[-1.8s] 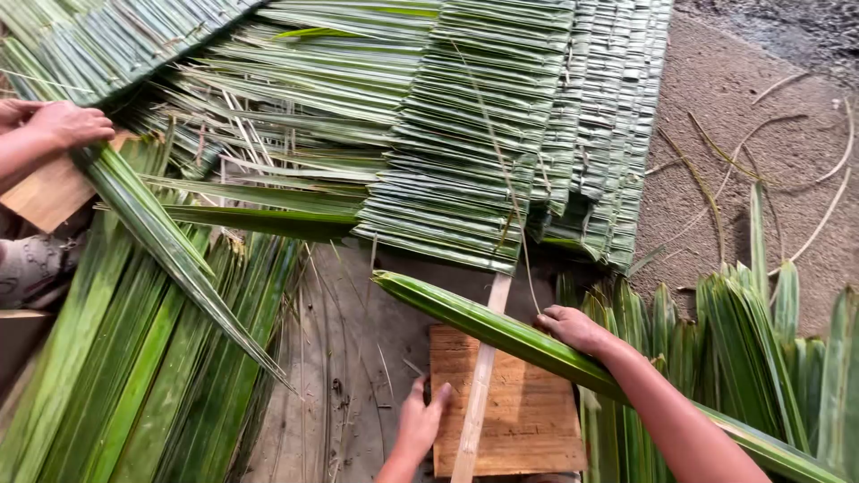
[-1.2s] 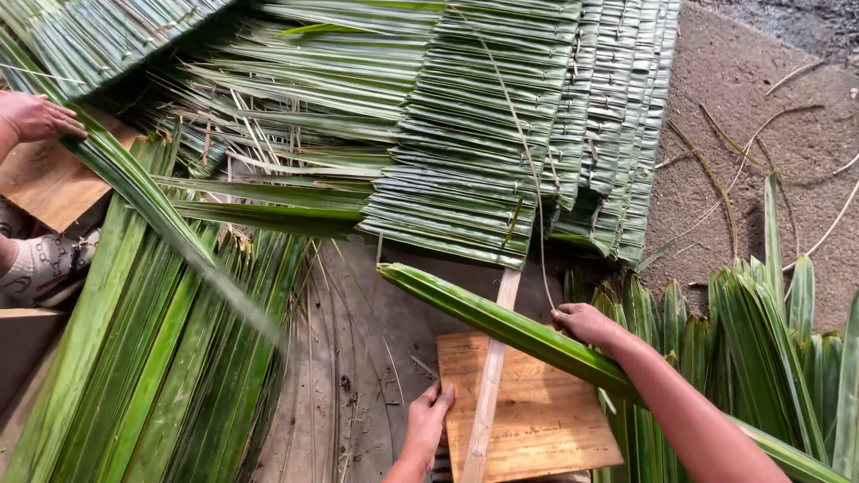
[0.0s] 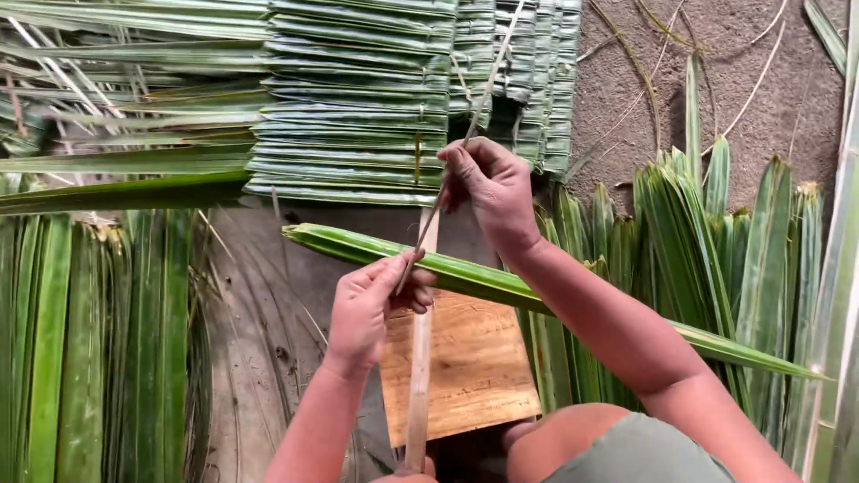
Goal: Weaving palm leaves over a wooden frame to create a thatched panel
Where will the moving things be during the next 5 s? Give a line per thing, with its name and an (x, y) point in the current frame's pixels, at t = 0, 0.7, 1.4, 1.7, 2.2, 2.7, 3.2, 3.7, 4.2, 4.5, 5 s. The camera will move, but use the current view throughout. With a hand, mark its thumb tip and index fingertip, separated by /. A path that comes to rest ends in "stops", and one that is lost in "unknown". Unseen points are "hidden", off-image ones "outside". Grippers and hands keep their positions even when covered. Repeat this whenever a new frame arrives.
palm thatch panel on a wooden slat: (356, 91) (356, 91) (356, 91) (356, 91) (379, 56) (453, 36) (347, 86) (349, 89) (346, 89) (346, 89) (357, 86)
thin palm stitching strip: (475, 123) (516, 143) (578, 74) (519, 39) (470, 16) outside (446, 46) (432, 57) (408, 63) (410, 68) (403, 65)
left hand: (402, 260)/(421, 253) (388, 272)/(385, 293) (388, 322)/(385, 360) (384, 220)/(389, 233) (406, 173)/(404, 181) (410, 162)/(404, 181) (403, 163)/(401, 185) (411, 160)/(404, 182) (408, 162)/(407, 175) stops
right hand: (452, 150)/(442, 158) (471, 226)/(473, 225) (508, 170)/(512, 168) (469, 111)/(470, 103) (420, 147)/(420, 141) (427, 148)/(427, 147) (416, 130)/(422, 121) (416, 139)/(423, 130) (419, 145)/(417, 136) (418, 149)/(420, 148) (413, 147)/(425, 146)

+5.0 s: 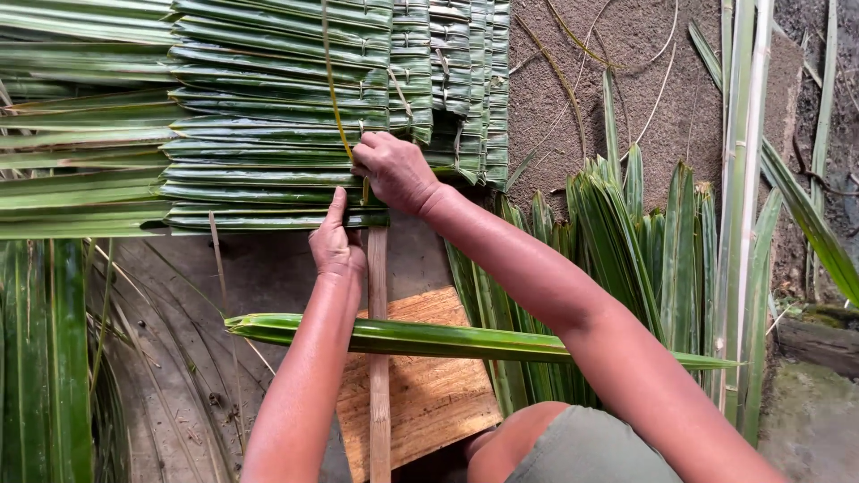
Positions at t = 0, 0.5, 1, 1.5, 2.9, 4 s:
thin palm stitching strip: (330, 78) (365, 116) (348, 102) (321, 103) (311, 101) (297, 88)
right hand: (348, 166)/(361, 164) (357, 192)/(361, 177) (369, 203)/(369, 204) (365, 201)/(360, 205) (369, 200)/(373, 199) (354, 239)/(348, 239)

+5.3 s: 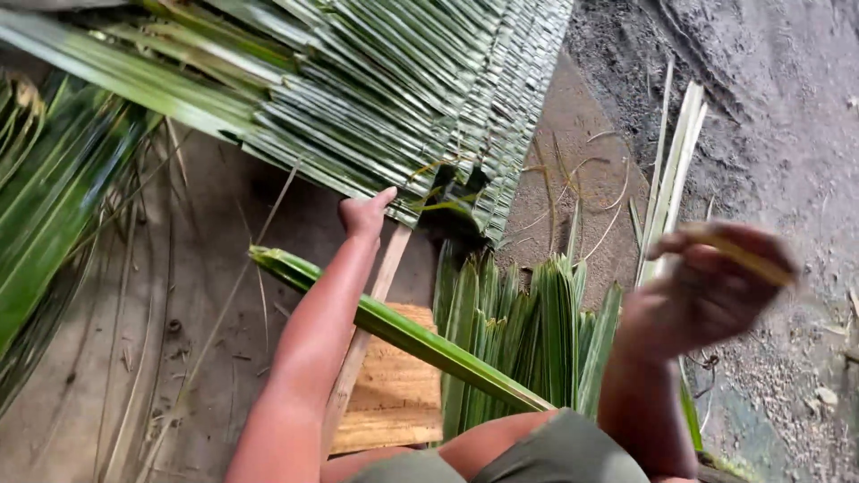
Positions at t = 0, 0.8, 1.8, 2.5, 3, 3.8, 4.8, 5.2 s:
palm thatch panel on a wooden slat: (369, 101) (392, 98) (397, 110) (386, 103) (384, 107) (389, 105) (400, 99) (406, 98)
thin palm stitching strip: (436, 166) (542, 120) (537, 99) (518, 98) (487, 113) (482, 114) (465, 150) (470, 155)
left hand: (396, 188)/(381, 192) (394, 189)/(376, 196) (399, 194)/(386, 188) (383, 180)/(364, 195) (388, 177)/(368, 197) (385, 186)/(373, 198) (386, 191)/(363, 200) (391, 191)/(370, 206)
right hand: (720, 246)/(724, 244) (557, 123)/(569, 100) (561, 112)/(585, 93) (487, 173)/(489, 174) (364, 161)/(374, 153) (377, 159)/(382, 144) (416, 226)/(414, 233) (418, 247)/(416, 225)

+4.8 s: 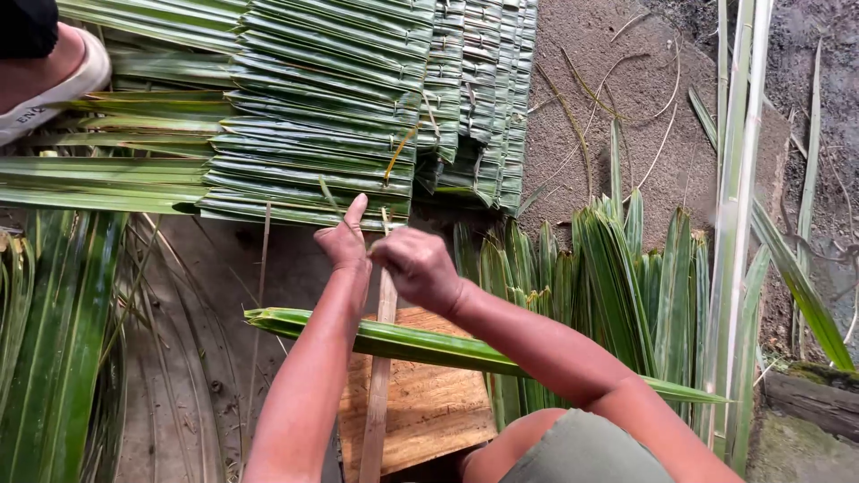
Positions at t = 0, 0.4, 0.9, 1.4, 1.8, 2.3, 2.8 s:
thin palm stitching strip: (403, 145) (408, 149) (412, 150) (416, 132) (419, 75) (603, 92) (587, 122)
left hand: (368, 197)/(351, 211) (370, 197)/(357, 217) (364, 200)/(340, 218) (347, 233)/(332, 234) (349, 240)/(335, 230) (318, 232)/(310, 223) (274, 210)/(264, 197)
right hand: (373, 251)/(374, 258) (377, 276)/(375, 248) (355, 360)/(348, 339) (475, 143)/(426, 155) (396, 146)/(401, 152) (575, 113)/(570, 118) (543, 141)/(546, 133)

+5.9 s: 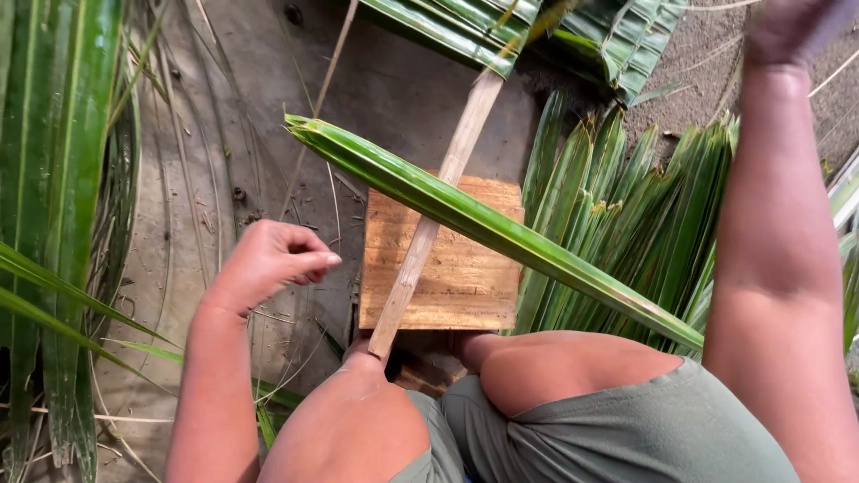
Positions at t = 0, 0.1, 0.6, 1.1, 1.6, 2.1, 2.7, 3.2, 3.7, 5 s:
thin palm stitching strip: hidden hidden (689, 63) (731, 44) (740, 34) (707, 39) (710, 28) (706, 33) (707, 33) (697, 38)
left hand: (335, 261)/(333, 264) (316, 240)/(312, 247) (333, 203)/(326, 192) (303, 192)/(302, 183) (242, 177)/(236, 166) (254, 181)/(246, 178) (182, 179)/(165, 165) (141, 188)/(114, 174) (154, 181)/(149, 187) (173, 183)/(156, 178)

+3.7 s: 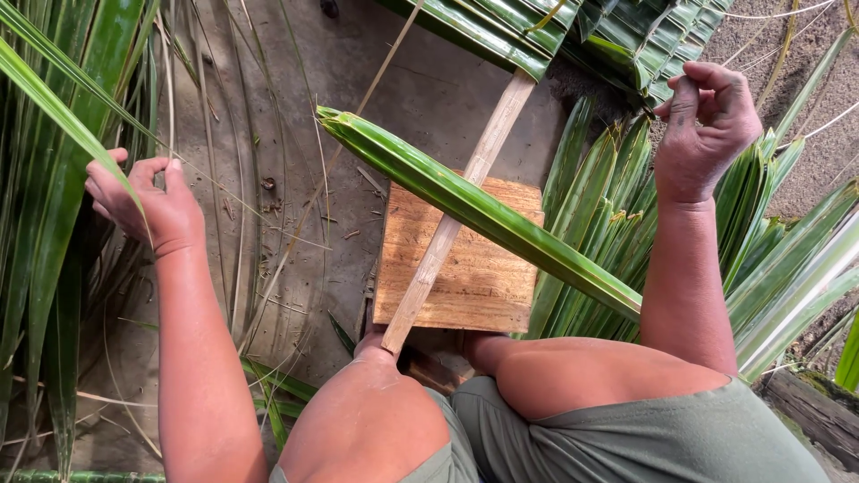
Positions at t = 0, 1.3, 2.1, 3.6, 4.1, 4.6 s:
thin palm stitching strip: (745, 47) (734, 52) (727, 62) stops
thin green palm strip: (170, 94) (171, 99) (289, 89) (497, 100) (586, 117) (608, 121)
left hand: (178, 164)/(173, 170) (196, 168)/(181, 162) (305, 234)/(305, 225) (409, 355)/(407, 358) (391, 313)/(413, 297) (255, 214)/(265, 175)
right hand: (686, 75)/(687, 73) (657, 81)/(655, 81) (466, 178)/(457, 168) (518, 216)/(517, 206) unknown

